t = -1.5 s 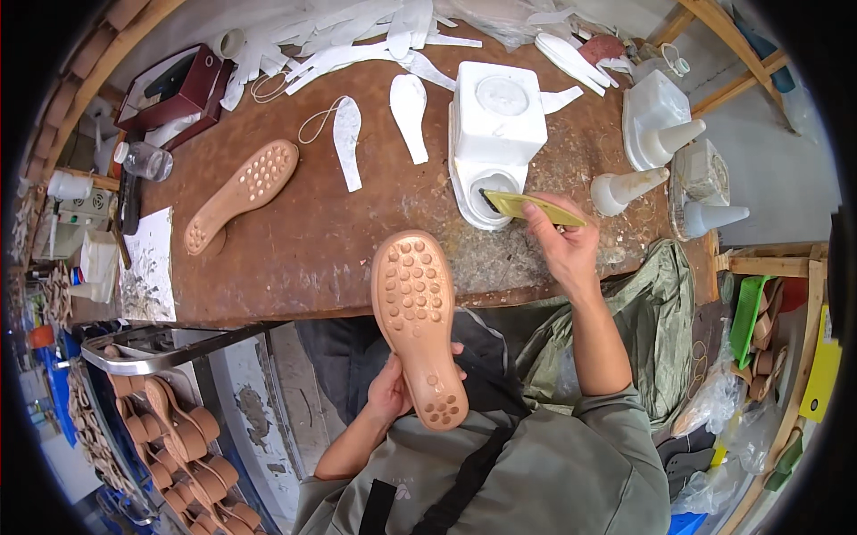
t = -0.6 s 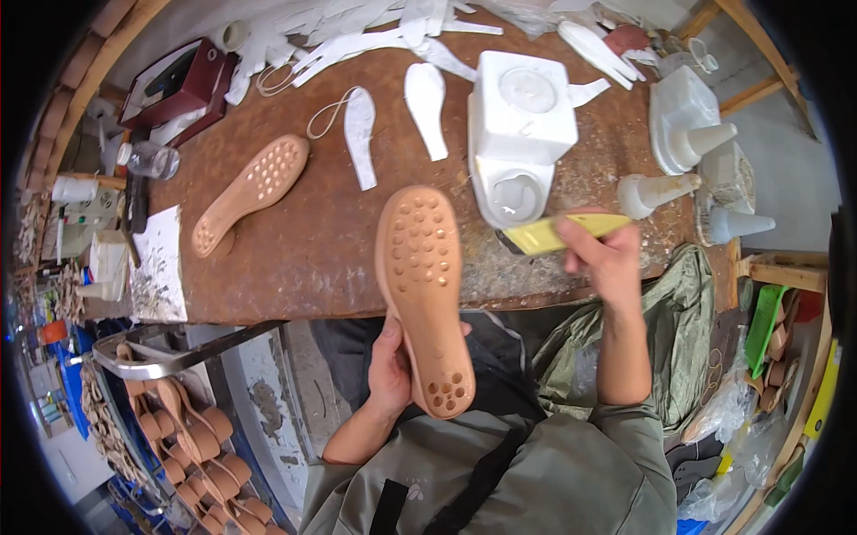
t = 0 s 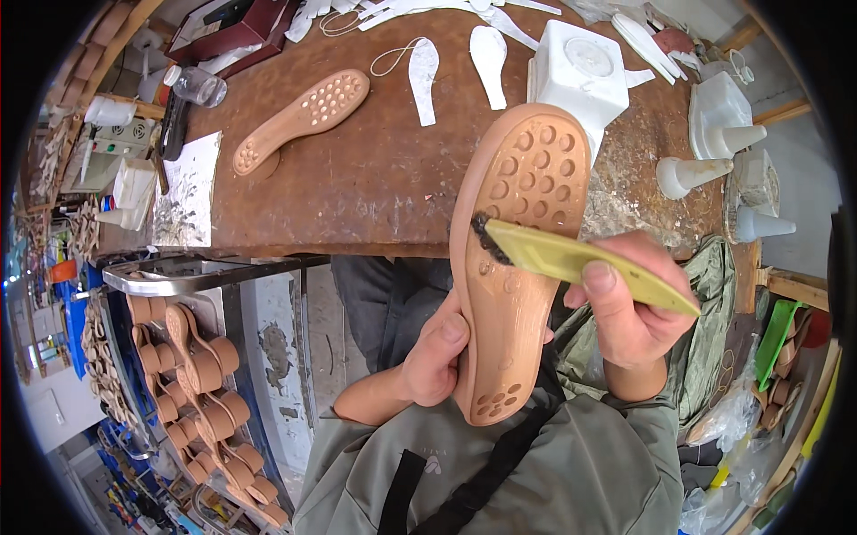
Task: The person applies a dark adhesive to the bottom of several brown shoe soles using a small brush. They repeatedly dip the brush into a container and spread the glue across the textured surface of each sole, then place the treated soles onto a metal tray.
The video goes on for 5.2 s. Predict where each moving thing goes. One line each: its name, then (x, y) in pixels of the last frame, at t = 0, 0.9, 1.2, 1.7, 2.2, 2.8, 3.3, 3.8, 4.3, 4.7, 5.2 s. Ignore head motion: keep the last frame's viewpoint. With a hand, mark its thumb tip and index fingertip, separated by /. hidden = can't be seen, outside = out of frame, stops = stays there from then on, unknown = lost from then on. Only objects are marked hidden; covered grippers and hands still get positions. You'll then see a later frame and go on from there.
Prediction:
tan heeled shoe sole: (514, 274) (470, 306) (457, 305) (476, 322) (503, 355) (517, 372) (509, 372) (491, 321) (425, 260) (365, 244) (420, 286)
yellow-green glue brush: (578, 263) (541, 421) (528, 439) (517, 465) (508, 472) (516, 464) (562, 437) (609, 276) (615, 142) (603, 163) (603, 163)
left hand: (458, 321)/(517, 265) (395, 335)/(480, 270) (375, 306)/(470, 260) (413, 285)/(497, 266) (477, 306)/(541, 319) (506, 317)/(536, 339) (503, 315)/(539, 331) (424, 334)/(498, 280) (385, 285)/(433, 248) (371, 283)/(382, 218) (427, 350)/(299, 241)
right hand: (584, 267)/(591, 243) (537, 429)/(553, 415) (523, 446)/(537, 439) (511, 472)/(513, 465) (515, 479)/(504, 477) (520, 461)/(517, 458) (560, 438)/(557, 425) (612, 276)/(608, 256) (613, 134)/(617, 135) (581, 261)/(592, 249) (558, 408)/(528, 291)

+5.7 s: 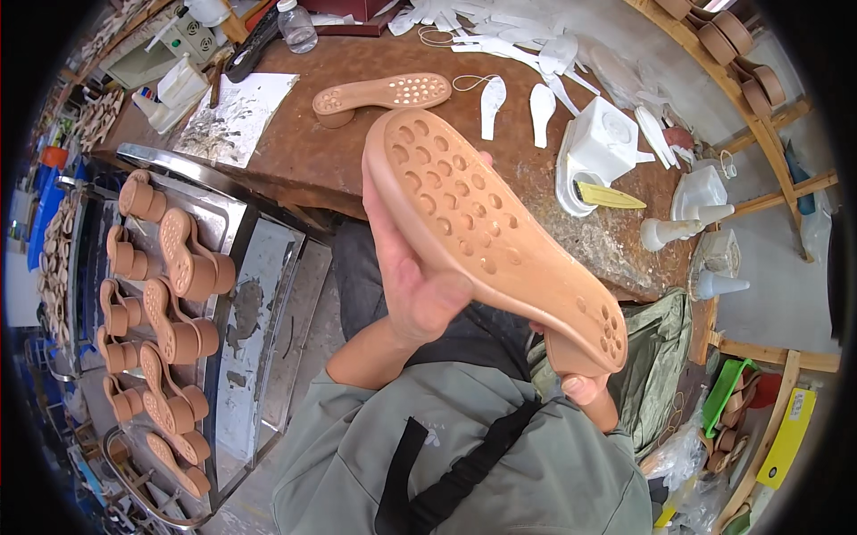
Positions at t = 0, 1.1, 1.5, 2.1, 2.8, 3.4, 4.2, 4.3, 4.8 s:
tan heeled shoe sole: (506, 254) (480, 266) (465, 242) (460, 238) (465, 239) (469, 233) (517, 220) (517, 222) (509, 227)
left hand: (477, 280)/(392, 141) (363, 316)/(381, 149) (361, 340)/(336, 185) (414, 368)/(311, 221) (423, 364)/(300, 220) (420, 385)/(316, 221) (412, 308)/(403, 177) (411, 317)/(396, 176) (435, 356)/(370, 185)
right hand: (566, 380)/(573, 295) (590, 354)/(579, 254) (635, 262)/(575, 182) (489, 281)/(475, 315) (477, 305)/(471, 322) (487, 287)/(483, 319) (478, 303)/(539, 264) (481, 304)/(536, 266) (487, 332)/(491, 325)

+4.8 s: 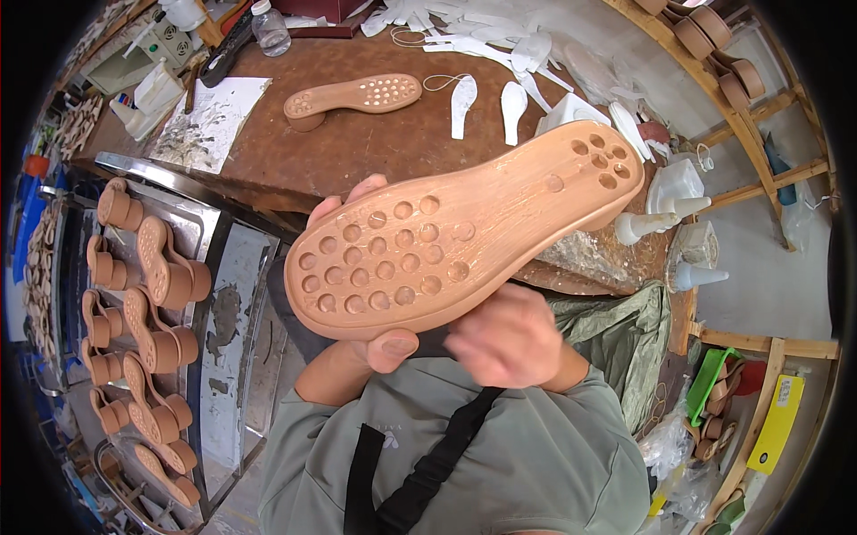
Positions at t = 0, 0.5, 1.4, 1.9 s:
tan heeled shoe sole: (469, 227) (471, 242) (484, 253) (478, 254)
left hand: (398, 357)/(333, 191) (412, 378)/(299, 204) (384, 351)/(362, 182) (379, 331)/(372, 187)
right hand: (454, 332)/(455, 325) (485, 319)/(490, 303) (483, 324)/(488, 308) (534, 351)/(554, 322)

